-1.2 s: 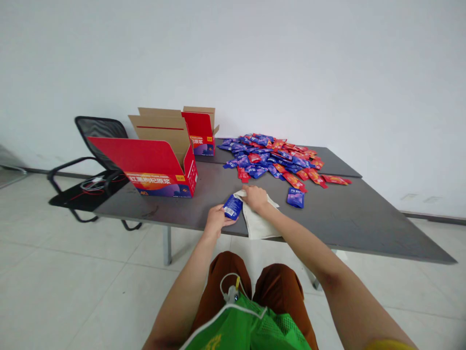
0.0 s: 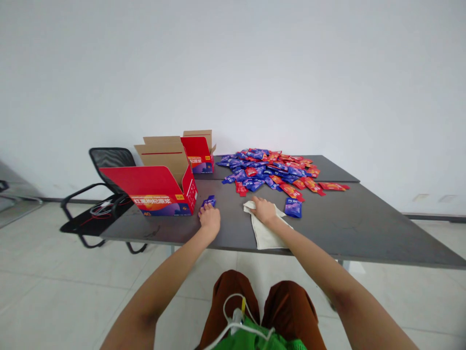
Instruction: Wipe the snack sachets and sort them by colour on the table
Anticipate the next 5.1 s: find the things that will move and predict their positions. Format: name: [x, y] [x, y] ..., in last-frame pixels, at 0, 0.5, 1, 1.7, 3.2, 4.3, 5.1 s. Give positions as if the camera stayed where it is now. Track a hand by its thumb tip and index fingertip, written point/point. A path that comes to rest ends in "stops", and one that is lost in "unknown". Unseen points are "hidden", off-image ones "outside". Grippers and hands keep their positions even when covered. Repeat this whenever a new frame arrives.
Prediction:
white cloth: [267, 230] [302, 258] [332, 229] [289, 239] [275, 231] [296, 241] [281, 239]
blue snack sachet: [293, 207] [293, 207] [295, 206] [258, 225] [256, 220] [260, 213] [255, 225]
left hand: [212, 211]/[212, 204] [226, 195]/[223, 184] [300, 214]/[300, 202] [258, 242]/[261, 233] [261, 237]/[261, 230] [258, 220]/[255, 215] [245, 222]/[252, 223]
right hand: [251, 209]/[254, 202] [275, 234]/[274, 225] [342, 205]/[342, 201] [273, 204]/[274, 191] [259, 205]/[263, 200] [279, 211]/[276, 206] [265, 207]/[263, 203]

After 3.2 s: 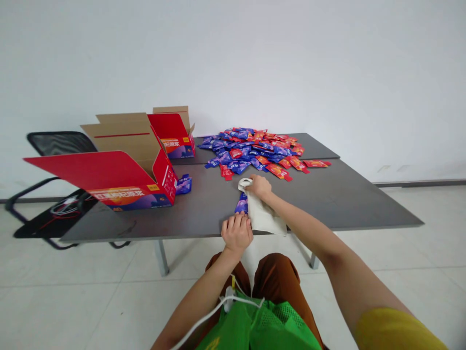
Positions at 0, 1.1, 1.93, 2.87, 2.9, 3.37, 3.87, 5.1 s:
white cloth: [262, 213] [282, 222] [268, 220] [252, 236] [252, 237] [263, 230] [271, 218] [271, 228]
blue snack sachet: [242, 204] [247, 197] [241, 209] [244, 213] [243, 214] [204, 183] [183, 181] [184, 181]
red snack sachet: [226, 172] [226, 172] [226, 172] [226, 172] [226, 172] [226, 172] [226, 172] [219, 179]
left hand: [249, 221]/[248, 214] [245, 204]/[242, 199] [232, 207]/[239, 207] [232, 212]/[237, 211] [232, 212]/[237, 211] [203, 195]/[204, 191] [193, 184]/[198, 188] [223, 184]/[219, 179]
right hand: [246, 188]/[250, 183] [266, 193]/[264, 189] [252, 190]/[249, 186] [242, 210]/[234, 204] [242, 210]/[234, 205] [268, 198]/[262, 195] [275, 192]/[270, 190] [272, 197]/[267, 191]

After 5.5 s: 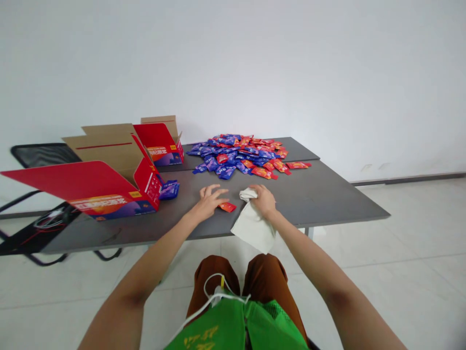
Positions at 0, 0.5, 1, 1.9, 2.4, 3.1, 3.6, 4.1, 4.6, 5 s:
white cloth: [253, 225] [256, 202] [246, 223] [254, 217] [253, 208] [251, 206] [266, 217] [232, 231] [243, 222] [236, 228]
red snack sachet: [226, 206] [222, 205] [227, 193] [228, 198] [229, 200] [228, 200] [224, 201] [233, 196] [222, 206] [228, 202]
left hand: [214, 205]/[228, 201] [226, 212]/[227, 206] [231, 212]/[230, 215] [227, 214]/[230, 211] [229, 215]/[231, 213] [230, 213]/[229, 215] [236, 209]/[228, 198] [223, 200]/[222, 201] [220, 208]/[222, 203] unknown
right hand: [254, 197]/[250, 188] [256, 174]/[257, 167] [230, 207]/[225, 205] [240, 209]/[225, 208] [239, 190]/[231, 188] [236, 189]/[231, 187] [255, 187]/[250, 183] [222, 204]/[213, 201] [235, 193]/[228, 191] [229, 196]/[228, 195]

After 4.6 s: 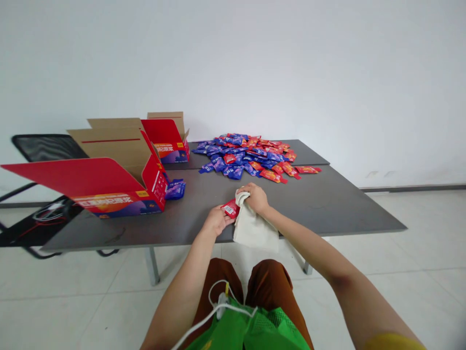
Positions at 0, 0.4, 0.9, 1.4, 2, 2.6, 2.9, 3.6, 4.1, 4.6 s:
white cloth: [253, 226] [245, 231] [248, 236] [257, 219] [239, 217] [255, 243] [254, 230] [254, 233] [267, 214] [253, 219]
red snack sachet: [231, 208] [238, 204] [247, 199] [233, 209] [273, 205] [316, 201] stops
blue snack sachet: hidden hidden hidden hidden hidden hidden [229, 166] [243, 198] [231, 202] [222, 201]
right hand: [245, 195]/[238, 193] [239, 197]/[237, 196] [232, 208]/[228, 207] [257, 192]/[258, 192] [222, 228]/[214, 217] [232, 228]/[231, 213] [234, 231]/[236, 209] [240, 227]/[236, 215] [261, 186]/[256, 183] [237, 213]/[230, 215]

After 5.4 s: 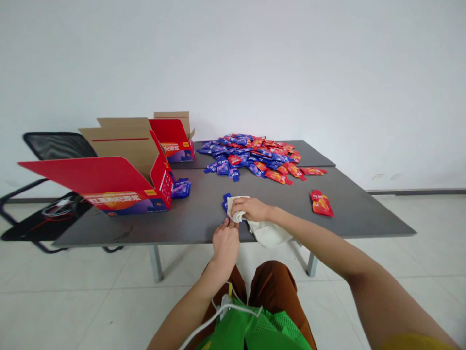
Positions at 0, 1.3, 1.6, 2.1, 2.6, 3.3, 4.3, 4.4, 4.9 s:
white cloth: [262, 226] [262, 209] [254, 210] [280, 206] [253, 212] [249, 211] [258, 196] [265, 197] [274, 206]
blue snack sachet: [227, 204] [232, 206] [225, 195] [236, 203] [237, 191] [236, 192] [236, 200] [235, 200] [233, 185]
left hand: [232, 230]/[239, 223] [244, 217]/[234, 201] [233, 208]/[225, 196] [215, 206]/[210, 193] [240, 218]/[237, 210] [239, 219]/[234, 211] [240, 220]/[233, 211] [243, 217]/[234, 211] [231, 204]/[229, 200]
right hand: [239, 215]/[231, 218] [252, 187]/[244, 181] [266, 203]/[258, 193] [297, 183]/[297, 179] [240, 205]/[230, 203] [238, 203]/[230, 203] [248, 188]/[241, 185] [255, 188]/[247, 184] [264, 200]/[255, 195]

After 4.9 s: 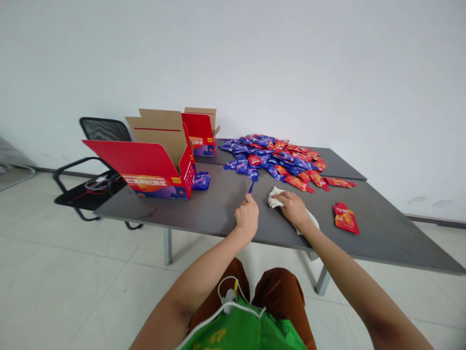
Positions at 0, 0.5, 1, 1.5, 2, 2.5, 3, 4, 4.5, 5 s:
white cloth: [293, 211] [292, 209] [293, 209] [292, 209] [293, 209] [292, 209] [293, 210] [278, 220] [262, 218] [282, 209]
blue snack sachet: [253, 184] [205, 174] [201, 177] stops
blue snack sachet: [242, 166] [242, 166] [242, 166] [242, 166] [242, 166] [242, 165] [239, 174] [252, 215] [262, 204] [257, 210]
left hand: [248, 202]/[247, 198] [200, 175]/[201, 175] [202, 181]/[202, 181] [214, 188]/[215, 179] [217, 189]/[218, 184] [243, 163]/[235, 163] [245, 174]/[244, 174] [258, 227]/[256, 222] stops
right hand: [282, 203]/[273, 197] [283, 204]/[274, 196] [284, 205]/[275, 198] [284, 205]/[275, 198] [284, 206]/[275, 197] [286, 206]/[275, 198] [286, 205]/[275, 198] [267, 208]/[257, 203] [257, 215]/[245, 212] [270, 197]/[260, 193]

